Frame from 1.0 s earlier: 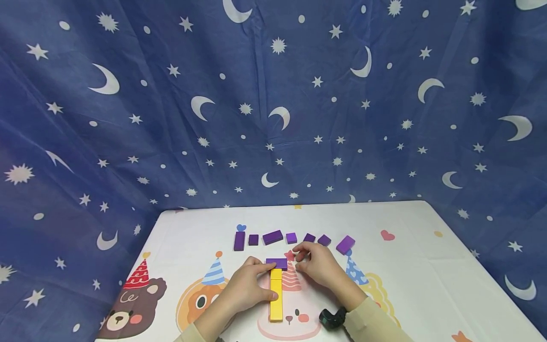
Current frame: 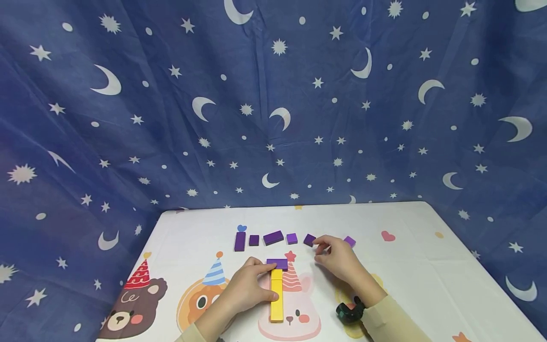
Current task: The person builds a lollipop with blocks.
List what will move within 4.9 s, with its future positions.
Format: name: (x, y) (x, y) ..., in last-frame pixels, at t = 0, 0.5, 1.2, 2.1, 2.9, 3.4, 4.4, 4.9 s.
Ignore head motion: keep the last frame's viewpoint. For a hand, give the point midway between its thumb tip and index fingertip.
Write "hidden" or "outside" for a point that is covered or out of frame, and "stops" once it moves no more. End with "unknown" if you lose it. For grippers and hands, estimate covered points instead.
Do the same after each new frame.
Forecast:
small purple square block: (324, 241) (324, 241) (324, 241) (324, 241) (323, 242) (320, 244) (301, 249) (292, 251)
right hand: (313, 251) (324, 248) (331, 242) (326, 242) (325, 243) (322, 244) (303, 249) (295, 251)

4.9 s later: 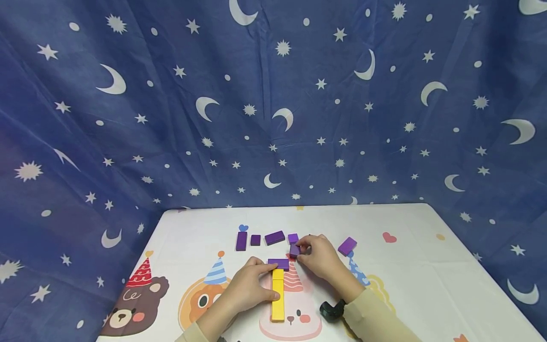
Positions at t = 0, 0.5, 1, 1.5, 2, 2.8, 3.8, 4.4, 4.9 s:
small purple square block: (294, 251) (288, 252) (286, 252) stops
right hand: (296, 251) (290, 253) (288, 253) (288, 250) (286, 251) stops

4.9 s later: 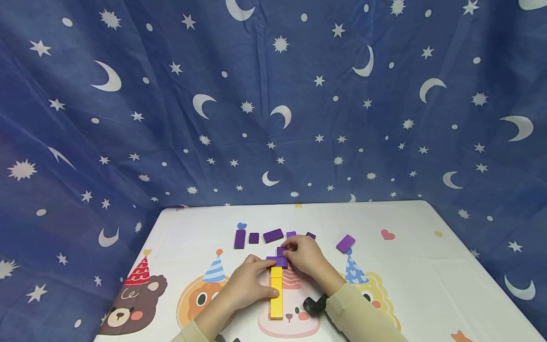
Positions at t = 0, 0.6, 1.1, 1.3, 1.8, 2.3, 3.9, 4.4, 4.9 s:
left hand: (277, 277) (275, 276) (271, 271) (270, 270) (260, 259) (249, 244) (251, 234) (252, 236) (254, 239)

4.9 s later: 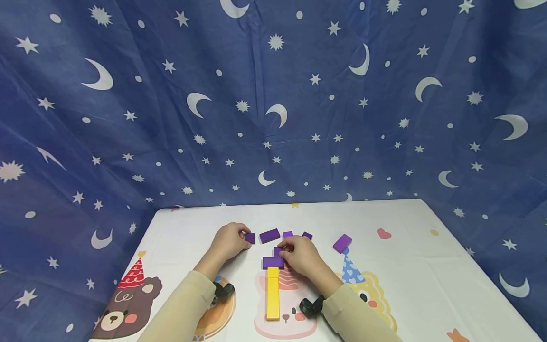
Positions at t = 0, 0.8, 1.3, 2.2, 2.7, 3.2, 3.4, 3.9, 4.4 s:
small purple square block: (250, 238) (249, 237) (251, 238) (261, 247) (262, 250) (263, 251) (264, 251) stops
left hand: (250, 239) (249, 239) (251, 239) (261, 249) (262, 252) (259, 250) (260, 248) (263, 249) (265, 251)

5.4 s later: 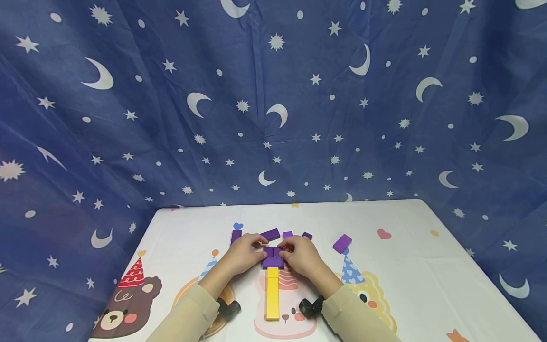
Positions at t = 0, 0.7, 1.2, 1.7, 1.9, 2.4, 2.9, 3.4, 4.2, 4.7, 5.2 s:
right hand: (278, 251) (279, 251) (279, 251) (278, 251) (279, 251) (278, 251) (278, 251) (279, 249) (288, 248) (296, 249) (307, 248)

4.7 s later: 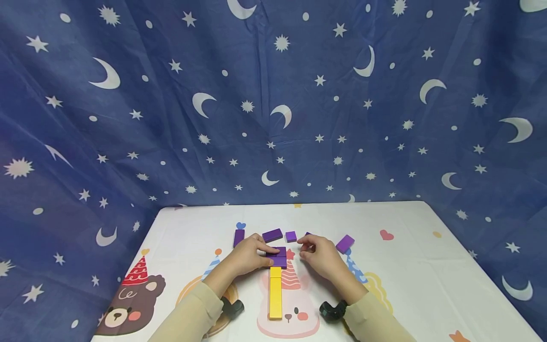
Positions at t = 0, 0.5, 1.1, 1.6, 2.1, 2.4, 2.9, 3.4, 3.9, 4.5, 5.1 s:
purple rectangular block: (345, 244) (345, 244) (345, 244) (345, 244) (345, 244) (345, 244) (345, 244) (344, 244) (343, 243) (334, 244) (320, 246)
right hand: (299, 249) (310, 248) (324, 245) (336, 244) (345, 245) (348, 245) (350, 245) (346, 245) (345, 244) (335, 245) (320, 247)

